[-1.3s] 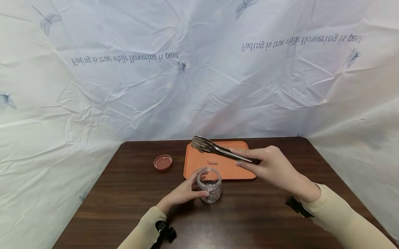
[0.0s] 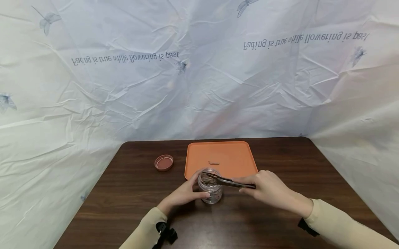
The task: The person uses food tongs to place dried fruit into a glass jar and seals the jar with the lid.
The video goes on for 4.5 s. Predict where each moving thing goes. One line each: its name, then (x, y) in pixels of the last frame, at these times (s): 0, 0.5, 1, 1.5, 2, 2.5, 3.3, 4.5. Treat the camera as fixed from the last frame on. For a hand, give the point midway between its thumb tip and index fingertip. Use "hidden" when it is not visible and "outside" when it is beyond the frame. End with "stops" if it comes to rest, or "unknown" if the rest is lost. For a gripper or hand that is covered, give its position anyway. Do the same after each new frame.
metal food tongs: (229, 182) (231, 181) (231, 181) (231, 181) (231, 180) (231, 175) (235, 160) (231, 168)
right hand: (237, 189) (240, 188) (240, 187) (240, 187) (240, 187) (241, 180) (240, 165) (234, 170)

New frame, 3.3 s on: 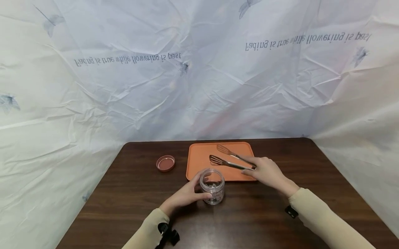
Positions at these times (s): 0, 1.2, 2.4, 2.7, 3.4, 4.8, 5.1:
metal food tongs: (237, 160) (233, 168) (233, 167) (235, 163) (234, 166) (233, 170) (233, 170)
right hand: (242, 165) (236, 171) (238, 171) (239, 167) (238, 168) (239, 174) (239, 173)

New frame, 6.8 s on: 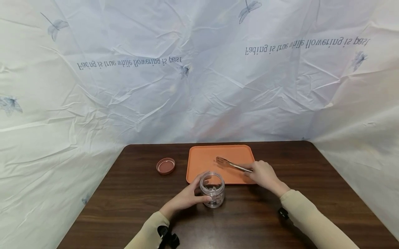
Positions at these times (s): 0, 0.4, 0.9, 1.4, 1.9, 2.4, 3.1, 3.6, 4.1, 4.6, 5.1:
metal food tongs: (238, 167) (243, 146) (246, 140) (244, 148) (241, 162) (236, 173) (268, 139) (282, 146) (284, 161) (285, 170) (285, 172)
thin dried fruit strip: (216, 162) (221, 137) (222, 128) (215, 135) (211, 155) hidden hidden hidden hidden hidden hidden
right hand: (243, 171) (249, 152) (253, 146) (254, 156) (251, 168) (246, 178) (273, 147) (288, 150) (289, 163) (288, 169) (288, 172)

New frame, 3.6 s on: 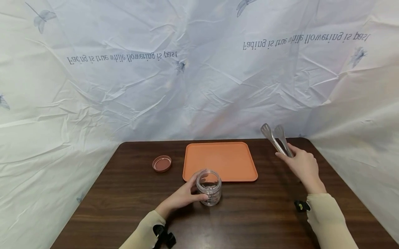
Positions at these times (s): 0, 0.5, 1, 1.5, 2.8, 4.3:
metal food tongs: (280, 144) (281, 159) (282, 168) (282, 170) (287, 173) (287, 173)
clear glass jar: (209, 189) (210, 188) (210, 189) (210, 190) (222, 192) (222, 192)
left hand: (208, 184) (208, 184) (208, 184) (208, 184) (220, 185) (161, 145)
right hand: (285, 148) (287, 161) (286, 167) (285, 169) (237, 184) (229, 187)

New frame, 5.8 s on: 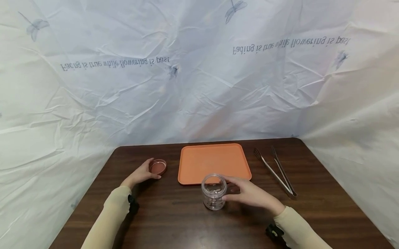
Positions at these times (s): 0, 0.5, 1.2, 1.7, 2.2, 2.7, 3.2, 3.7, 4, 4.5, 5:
reddish-brown jar lid: (158, 167) (158, 165) (178, 174) (190, 179) (191, 177) (192, 179) (209, 180) (216, 186) (215, 186) stops
left hand: (157, 168) (157, 165) (181, 176) (193, 181) (193, 178) (196, 178) (216, 181) (224, 188) (224, 189) (219, 189) (215, 187)

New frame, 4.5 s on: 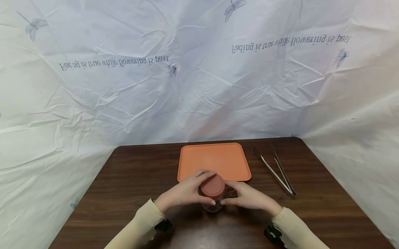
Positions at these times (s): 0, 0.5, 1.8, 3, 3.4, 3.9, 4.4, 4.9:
left hand: (218, 189) (214, 186) (214, 184) (209, 185) (213, 189) (213, 189) (209, 191) (213, 193)

